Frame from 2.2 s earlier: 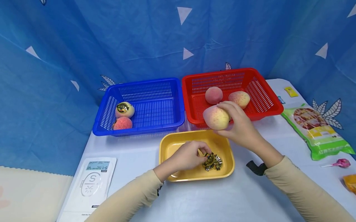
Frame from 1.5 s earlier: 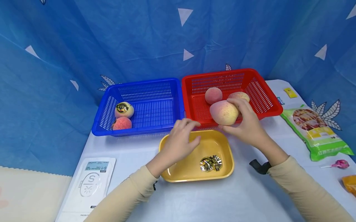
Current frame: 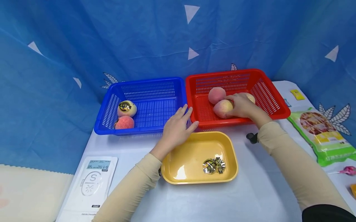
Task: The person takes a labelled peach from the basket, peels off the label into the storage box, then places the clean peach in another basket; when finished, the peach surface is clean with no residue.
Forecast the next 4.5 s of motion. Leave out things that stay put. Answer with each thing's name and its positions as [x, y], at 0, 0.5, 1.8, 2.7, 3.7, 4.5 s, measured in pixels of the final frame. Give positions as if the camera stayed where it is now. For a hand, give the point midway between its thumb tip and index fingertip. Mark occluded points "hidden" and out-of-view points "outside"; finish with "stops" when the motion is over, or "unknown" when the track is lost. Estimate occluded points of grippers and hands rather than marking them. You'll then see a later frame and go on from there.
pink and yellow peach: [223, 109] [226, 109] [231, 109] stops
red speckled peach: [125, 123] [125, 123] [125, 123] [122, 122] [124, 123] [135, 114]
black and gold label: hidden hidden hidden hidden [120, 121] [129, 111]
left hand: [195, 115] [177, 114] [108, 124] [109, 124] unknown
right hand: [224, 106] [215, 98] [131, 115] [122, 119] [123, 122] [133, 114]

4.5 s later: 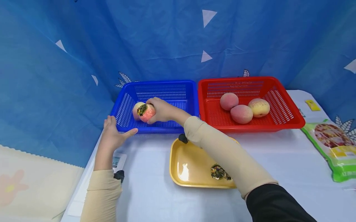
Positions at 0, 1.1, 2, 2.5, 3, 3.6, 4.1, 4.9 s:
red speckled peach: [147, 113] [186, 111] [192, 118] [194, 118] [196, 119] [205, 115] [223, 113] [250, 110]
black and gold label: [142, 110] [181, 111] [188, 118] [190, 120] [191, 121] [196, 126] [212, 166] [210, 168]
left hand: [122, 122] [140, 114] [182, 118] [185, 120] [188, 121] [194, 129] [212, 167] [213, 154]
right hand: [145, 114] [183, 112] [189, 119] [191, 119] [194, 119] [203, 117] [221, 114] [250, 111]

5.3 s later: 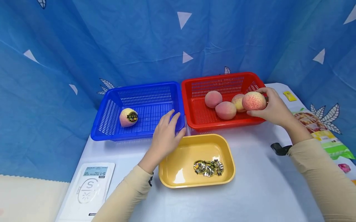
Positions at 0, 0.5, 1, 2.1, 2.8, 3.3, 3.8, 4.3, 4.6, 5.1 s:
red speckled peach: [254, 102] [250, 108] [244, 112] stops
yellow peach with pink tip: [128, 118] [128, 118] [128, 118] [128, 118] [128, 117] [129, 117] [132, 116] [136, 114] stops
left hand: [183, 121] [189, 118] [189, 118] [111, 123] [106, 129] [106, 128] unknown
right hand: [253, 101] [250, 108] [248, 111] [162, 107] [126, 113] [132, 116] [133, 115] [133, 115] [135, 115] [134, 112]

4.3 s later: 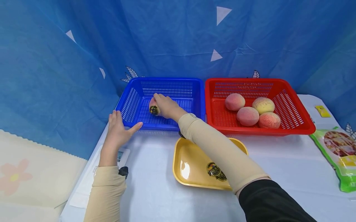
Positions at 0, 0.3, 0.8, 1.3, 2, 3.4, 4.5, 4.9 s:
yellow peach with pink tip: [156, 107] [158, 108] [158, 107] [166, 105] [186, 108] [190, 110] [224, 105] [234, 108]
black and gold label: [154, 110] [155, 110] [154, 107] [163, 106] [183, 110] [187, 115] [207, 149] [216, 169]
right hand: [153, 107] [154, 107] [155, 104] [163, 104] [184, 107] [188, 110] [224, 106] [234, 108]

